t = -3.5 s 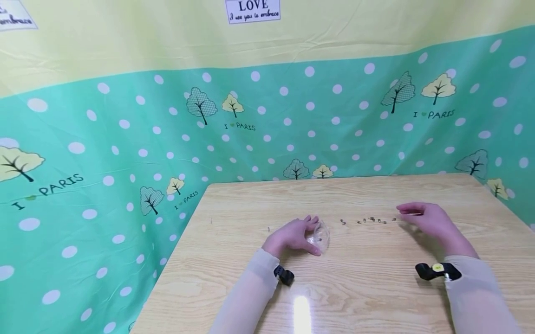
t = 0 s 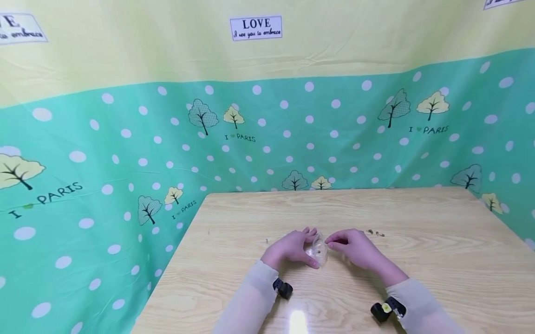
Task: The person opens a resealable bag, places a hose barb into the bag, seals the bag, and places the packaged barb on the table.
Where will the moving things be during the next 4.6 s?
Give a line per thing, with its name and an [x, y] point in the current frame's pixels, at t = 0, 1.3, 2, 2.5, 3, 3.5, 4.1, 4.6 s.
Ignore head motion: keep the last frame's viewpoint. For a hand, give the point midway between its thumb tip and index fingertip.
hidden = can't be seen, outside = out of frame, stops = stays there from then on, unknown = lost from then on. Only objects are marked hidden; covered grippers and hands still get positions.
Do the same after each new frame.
right hand: [326, 246] [325, 246] [323, 245] [324, 241] [330, 239] [358, 230] [383, 235] [383, 237]

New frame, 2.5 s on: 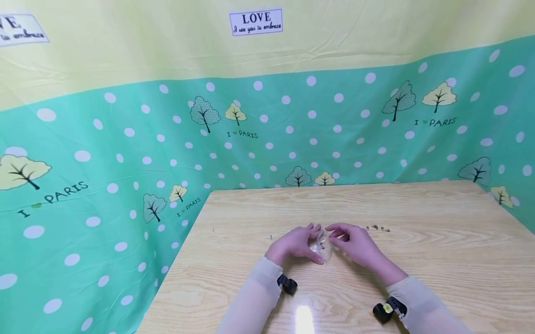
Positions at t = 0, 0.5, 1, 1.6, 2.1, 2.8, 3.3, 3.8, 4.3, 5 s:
tiny metal hose barb: [388, 230] [388, 230] [388, 230] [388, 230] [387, 231] [388, 231] [388, 231] [388, 229] [390, 226] [375, 224]
right hand: [328, 237] [334, 235] [363, 226] [388, 231] [388, 233] [389, 234] [389, 233] [390, 230] [391, 227] [376, 226]

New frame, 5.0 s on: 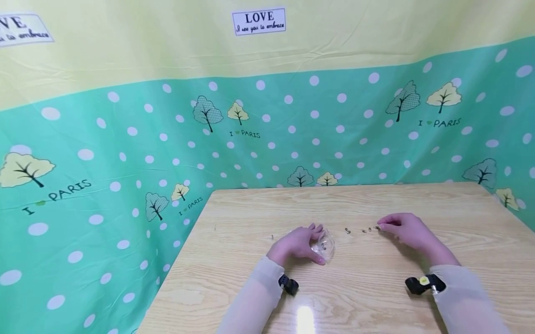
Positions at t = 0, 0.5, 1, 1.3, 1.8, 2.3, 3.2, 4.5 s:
tiny metal hose barb: [378, 225] [352, 231] [337, 237] [331, 238] [328, 237] [328, 237] hidden hidden
right hand: [379, 227] [351, 235] [337, 240] [330, 242] [328, 240] [329, 239] [376, 226] [384, 233]

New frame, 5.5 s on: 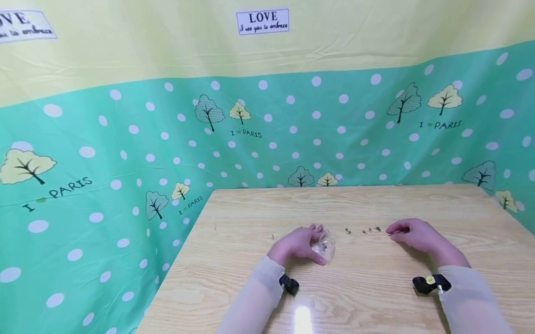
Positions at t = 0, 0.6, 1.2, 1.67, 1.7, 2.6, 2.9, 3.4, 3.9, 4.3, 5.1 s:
tiny metal hose barb: [389, 233] [389, 234] [389, 234] [389, 235] [389, 235] [384, 234] [373, 233] [353, 235] [334, 240] stops
right hand: [390, 236] [391, 236] [391, 237] [391, 237] [391, 237] [386, 236] [374, 235] [353, 238] [334, 243] [329, 241] [329, 243]

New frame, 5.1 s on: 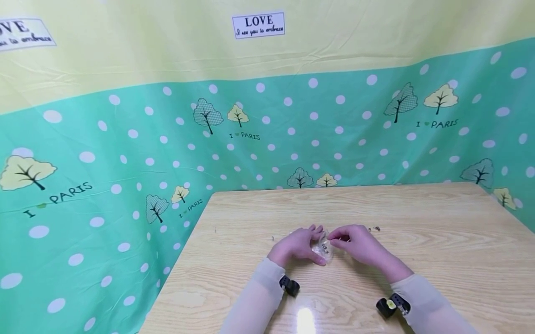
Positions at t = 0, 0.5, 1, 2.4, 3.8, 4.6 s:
right hand: [328, 243] [329, 244] [340, 238] [382, 228] [379, 235] [380, 237]

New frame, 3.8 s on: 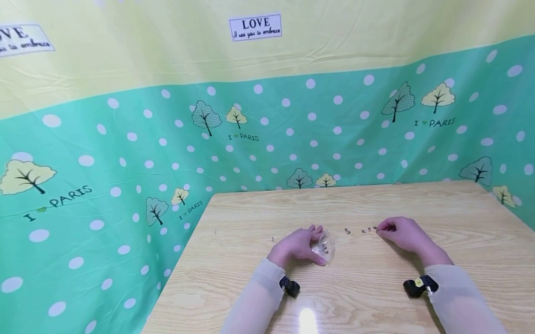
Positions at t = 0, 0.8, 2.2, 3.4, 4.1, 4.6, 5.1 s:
tiny metal hose barb: [378, 230] [378, 231] [376, 230] [345, 238] [335, 238] [331, 238] [329, 238]
right hand: [378, 234] [379, 236] [378, 234] [345, 241] [336, 240] [331, 240] [330, 240]

